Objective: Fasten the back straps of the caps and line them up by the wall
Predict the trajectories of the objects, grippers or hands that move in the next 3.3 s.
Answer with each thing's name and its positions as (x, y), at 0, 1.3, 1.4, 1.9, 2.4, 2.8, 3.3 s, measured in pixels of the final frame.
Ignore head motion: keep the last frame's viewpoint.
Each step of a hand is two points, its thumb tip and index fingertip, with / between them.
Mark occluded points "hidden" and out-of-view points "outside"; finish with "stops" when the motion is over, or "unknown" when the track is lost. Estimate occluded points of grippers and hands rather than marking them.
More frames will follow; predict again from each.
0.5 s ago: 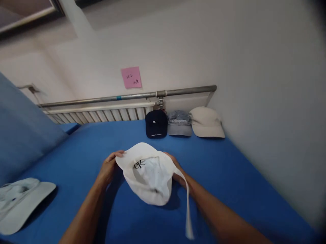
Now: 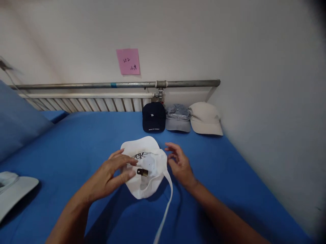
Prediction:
left hand: (133, 178)/(137, 165) (140, 162)/(141, 157) (140, 162)/(141, 158) (143, 161)/(143, 159) (143, 163)/(143, 161) stops
right hand: (169, 160)/(164, 147) (158, 151)/(154, 154) (157, 153)/(154, 157) (151, 160)/(150, 163) (151, 164)/(151, 165) (151, 166)/(152, 169) (151, 168)/(151, 170)

